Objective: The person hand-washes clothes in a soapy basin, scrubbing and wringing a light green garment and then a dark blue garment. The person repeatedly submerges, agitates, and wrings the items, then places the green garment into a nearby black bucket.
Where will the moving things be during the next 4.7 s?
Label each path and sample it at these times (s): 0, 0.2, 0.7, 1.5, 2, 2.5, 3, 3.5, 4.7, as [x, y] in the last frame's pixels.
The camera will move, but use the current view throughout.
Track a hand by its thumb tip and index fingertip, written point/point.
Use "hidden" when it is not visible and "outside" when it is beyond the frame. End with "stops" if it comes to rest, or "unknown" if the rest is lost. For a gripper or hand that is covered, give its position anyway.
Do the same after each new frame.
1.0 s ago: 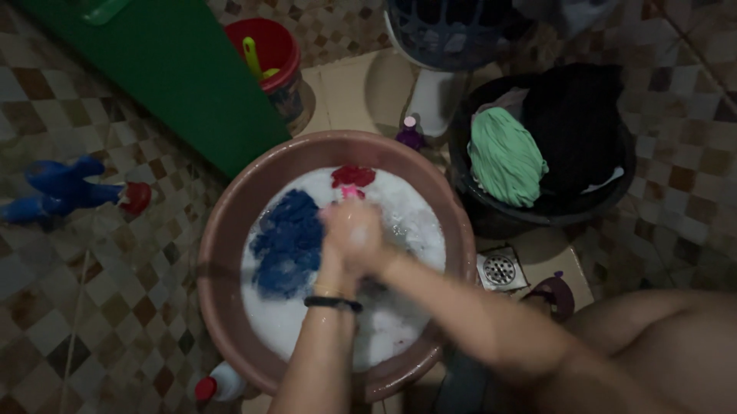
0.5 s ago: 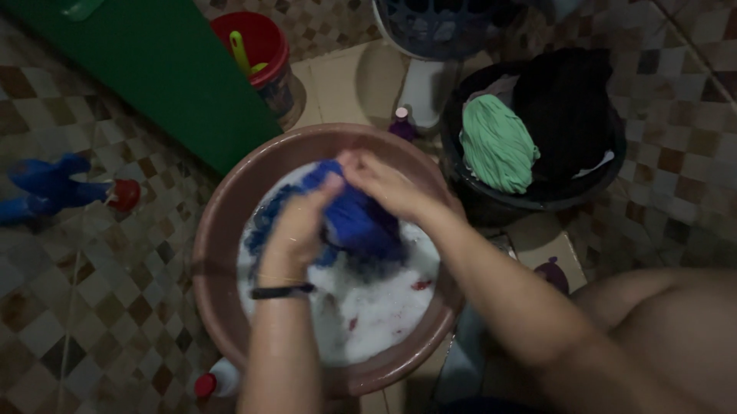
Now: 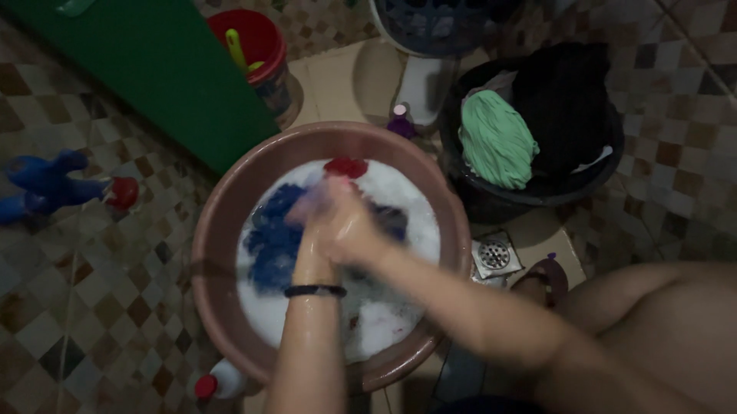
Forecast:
dark blue garment: [374, 224] [366, 249] [332, 215] [358, 236] [302, 234] [353, 281] [361, 238] [335, 232] [359, 270]
left hand: [328, 191]/[350, 184] [346, 198]/[362, 201] [317, 163]/[314, 159] [342, 203]/[333, 203] [250, 157]/[243, 161] [317, 197]/[334, 202] [323, 191]/[329, 200] [294, 195]/[300, 181] [333, 205]/[342, 207]
right hand: [317, 208]/[323, 196] [332, 190]/[336, 189] [345, 185]/[341, 178] [336, 152]/[349, 158] [339, 246]/[336, 224] [313, 201]/[314, 203] [352, 167]/[355, 163] [387, 217]/[390, 210] [321, 208]/[327, 209]

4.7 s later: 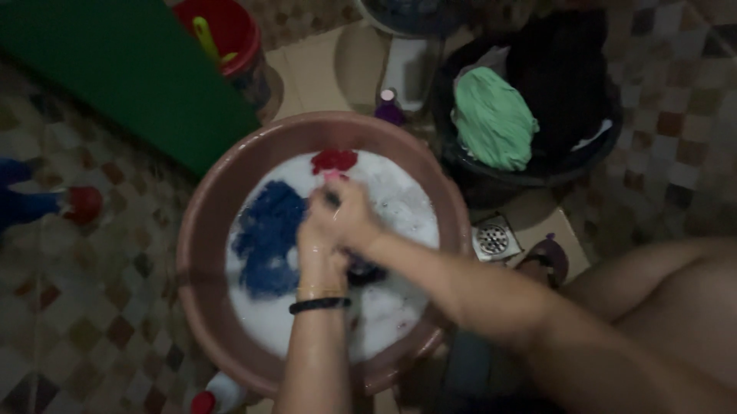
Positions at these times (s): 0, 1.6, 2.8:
dark blue garment: [360, 267] [360, 235] [344, 263]
left hand: [329, 200]/[339, 201] [316, 200]/[330, 202] [319, 269]/[311, 269]
right hand: [316, 204]/[324, 205] [347, 204]/[338, 195] [377, 232]/[374, 232]

